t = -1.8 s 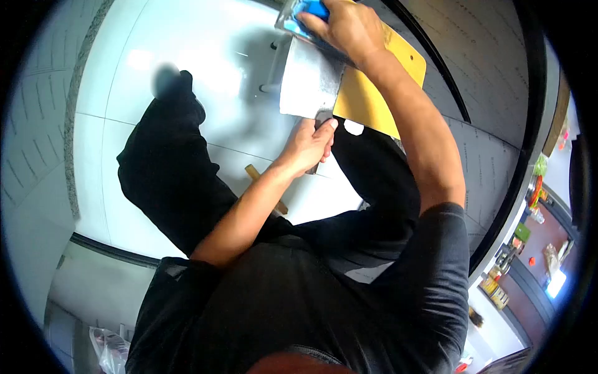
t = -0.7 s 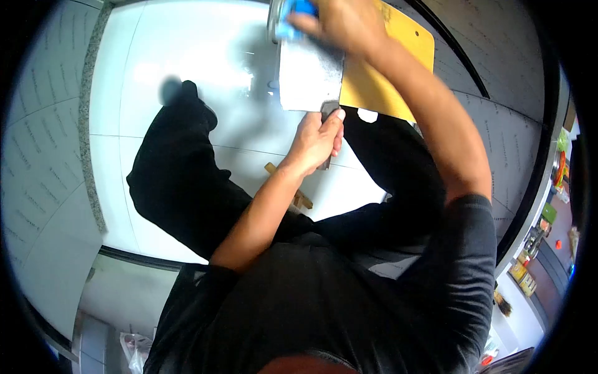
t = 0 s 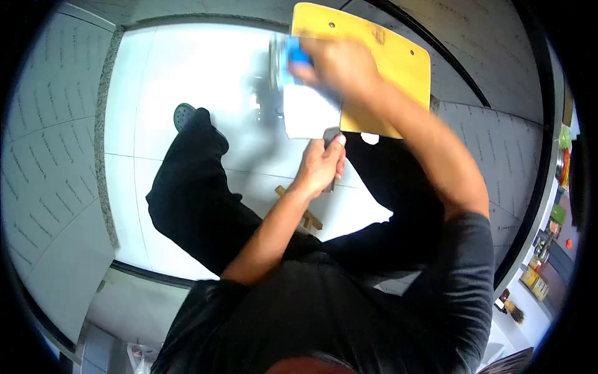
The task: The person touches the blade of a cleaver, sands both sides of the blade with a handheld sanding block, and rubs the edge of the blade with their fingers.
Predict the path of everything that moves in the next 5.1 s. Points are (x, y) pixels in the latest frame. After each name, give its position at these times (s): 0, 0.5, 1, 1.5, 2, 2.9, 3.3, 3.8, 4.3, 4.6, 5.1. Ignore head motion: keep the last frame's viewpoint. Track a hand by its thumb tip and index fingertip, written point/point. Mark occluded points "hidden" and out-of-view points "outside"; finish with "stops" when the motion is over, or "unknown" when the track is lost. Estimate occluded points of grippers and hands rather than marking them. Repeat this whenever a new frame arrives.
steel cleaver with dark handle: (314, 108) (314, 106) (315, 74) (315, 109) (316, 106) (312, 72) (314, 70) (316, 102) (353, 127) (416, 114) (393, 154)
blue handheld sanding block: (308, 64) (303, 50) (310, 107) (300, 64) (298, 48) (300, 103) (304, 104) (401, 49) (450, 117) (457, 154) (429, 192)
left hand: (341, 134)/(341, 151) (340, 134)/(341, 155) (342, 135)/(342, 153) (342, 137)/(342, 159) (343, 134)/(344, 157) (342, 135)/(342, 149) (343, 133)/(344, 151) (342, 131)/(343, 145) (367, 199)/(363, 206) (412, 219)/(410, 169) (381, 247)/(367, 251)
right hand: (291, 70)/(310, 54) (287, 57)/(306, 44) (292, 117)/(312, 97) (283, 72)/(310, 57) (282, 52)/(305, 39) (282, 113)/(302, 92) (290, 117)/(304, 93) outside/(417, 10) (473, 108)/(461, 92) (499, 136)/(469, 86) (455, 136)/(431, 95)

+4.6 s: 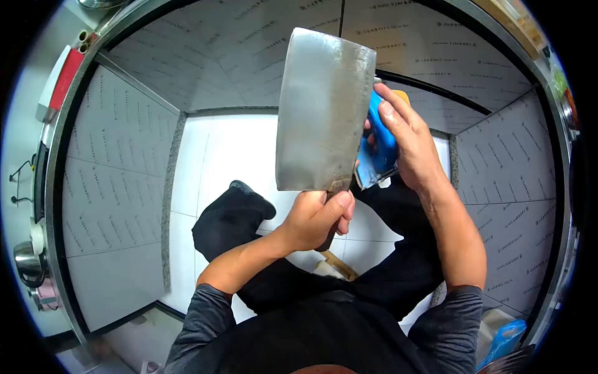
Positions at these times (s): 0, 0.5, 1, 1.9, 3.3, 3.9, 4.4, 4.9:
steel cleaver with dark handle: (324, 126) (321, 154) (316, 155) (312, 155) (314, 167) (312, 170) (311, 167) (310, 159)
blue handheld sanding block: (377, 140) (360, 172) (357, 174) (356, 171) (370, 119) (304, 142) (298, 138) (286, 122)
left hand: (349, 193)/(354, 168) (342, 228)/(341, 241) (338, 226)/(337, 239) (337, 220)/(337, 227) (337, 187)/(338, 200) (333, 175)/(338, 187) (330, 179)/(333, 181) (331, 177)/(331, 185)
right hand: (380, 104)/(374, 93) (347, 124)/(341, 114) (338, 126)/(335, 119) (334, 122)/(334, 119) (366, 107)/(378, 90) (300, 140)/(305, 124) (283, 137)/(302, 122) (273, 123)/(292, 112)

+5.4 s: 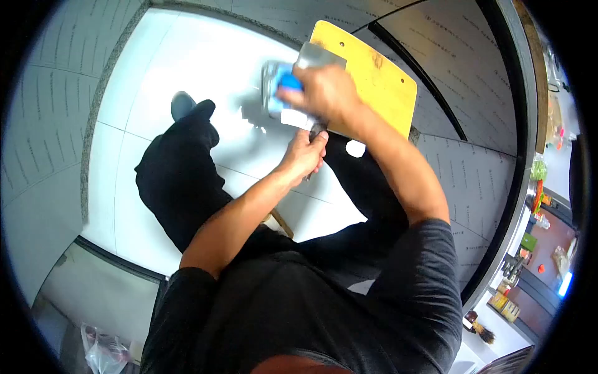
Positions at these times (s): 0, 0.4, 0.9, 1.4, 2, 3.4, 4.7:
steel cleaver with dark handle: (305, 114) (316, 75) (310, 103) (308, 110) (310, 103) (309, 105) (306, 114)
blue handheld sanding block: (299, 92) (299, 104) (310, 56) (304, 75) (309, 47) (302, 59) (306, 85)
right hand: (280, 95)/(302, 80) (285, 107)/(301, 91) (294, 57)/(314, 50) (285, 77)/(305, 63) (290, 44)/(313, 40) (288, 57)/(311, 53) (289, 85)/(311, 77)

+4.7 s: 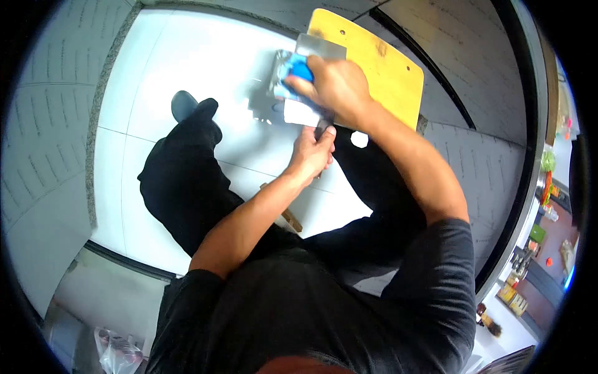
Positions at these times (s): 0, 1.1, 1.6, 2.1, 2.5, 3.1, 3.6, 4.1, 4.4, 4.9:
steel cleaver with dark handle: (308, 108) (317, 63) (311, 102) (313, 97) (312, 102) (313, 98) (311, 105) (320, 62) (320, 61) (312, 102)
blue handheld sanding block: (306, 79) (301, 86) (298, 61) (300, 53) (302, 67) (294, 47) (298, 75) (303, 93) (304, 91) (310, 65)
right hand: (288, 80)/(312, 70) (281, 87)/(308, 76) (278, 66)/(303, 54) (283, 56)/(304, 44) (283, 69)/(304, 55) (276, 55)/(299, 44) (287, 83)/(306, 65) (291, 102)/(304, 83) (288, 98)/(305, 80) (291, 66)/(317, 59)

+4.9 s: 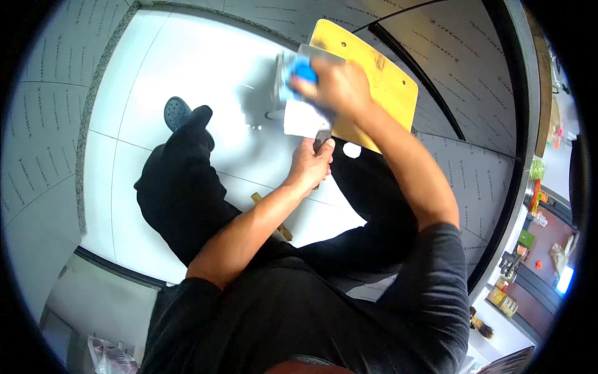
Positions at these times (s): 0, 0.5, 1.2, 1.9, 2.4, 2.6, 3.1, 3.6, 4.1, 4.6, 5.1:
steel cleaver with dark handle: (309, 115) (311, 106) (314, 108) (310, 110) (308, 112) (307, 114) (310, 111) (308, 118) (317, 79) (317, 75) (318, 110)
blue handheld sanding block: (310, 79) (304, 53) (304, 55) (306, 62) (309, 67) (312, 76) (294, 58) (304, 90) (307, 109) (303, 106) (429, 94)
left hand: (331, 140)/(327, 149) (331, 138)/(326, 146) (334, 139)/(326, 139) (331, 140)/(325, 143) (334, 139)/(329, 147) (332, 139)/(326, 149) (333, 139)/(328, 147) (335, 140)/(329, 146) (335, 140)/(330, 145) (332, 140)/(328, 151) (332, 152)/(328, 160)
right hand: (292, 80)/(318, 73) (291, 52)/(321, 51) (293, 44)/(322, 47) (293, 49)/(323, 53) (295, 57)/(322, 58) (299, 70)/(325, 69) (281, 51)/(311, 47) (294, 91)/(319, 81) (293, 116)/(316, 100) (287, 113)/(307, 92) (448, 66)/(434, 72)

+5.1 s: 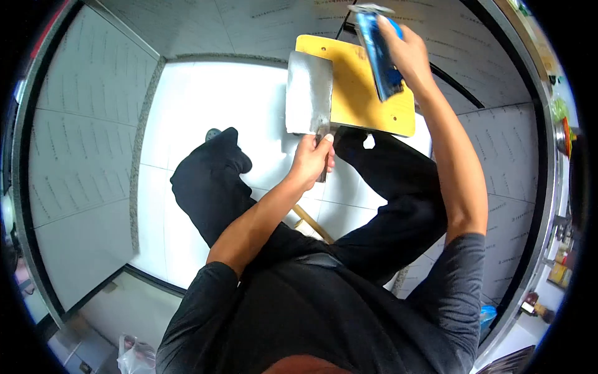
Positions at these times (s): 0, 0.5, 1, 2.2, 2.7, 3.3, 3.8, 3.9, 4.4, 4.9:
steel cleaver with dark handle: (309, 103) (295, 84) (309, 83) (347, 108) (322, 99) (317, 97) (319, 99) (319, 100) (316, 109) (338, 126)
blue handheld sanding block: (379, 51) (359, 96) (354, 92) stops
left hand: (331, 135)/(331, 144) (334, 151)/(334, 156) (332, 162)/(320, 150) (334, 98)/(331, 93) (308, 92)/(303, 86) (301, 86)/(298, 83) (303, 87)/(303, 87) (304, 87)/(304, 87) (307, 83)/(320, 99) (330, 104)/(344, 125)
right hand: (380, 21)/(387, 37) (355, 85)/(358, 86) (405, 55)/(367, 37) (364, 106)/(355, 113) (379, 85)/(373, 93) (338, 114)/(356, 128) (344, 113)/(359, 128) (347, 116)/(361, 130) (366, 80)/(356, 97) (358, 103)/(355, 112)

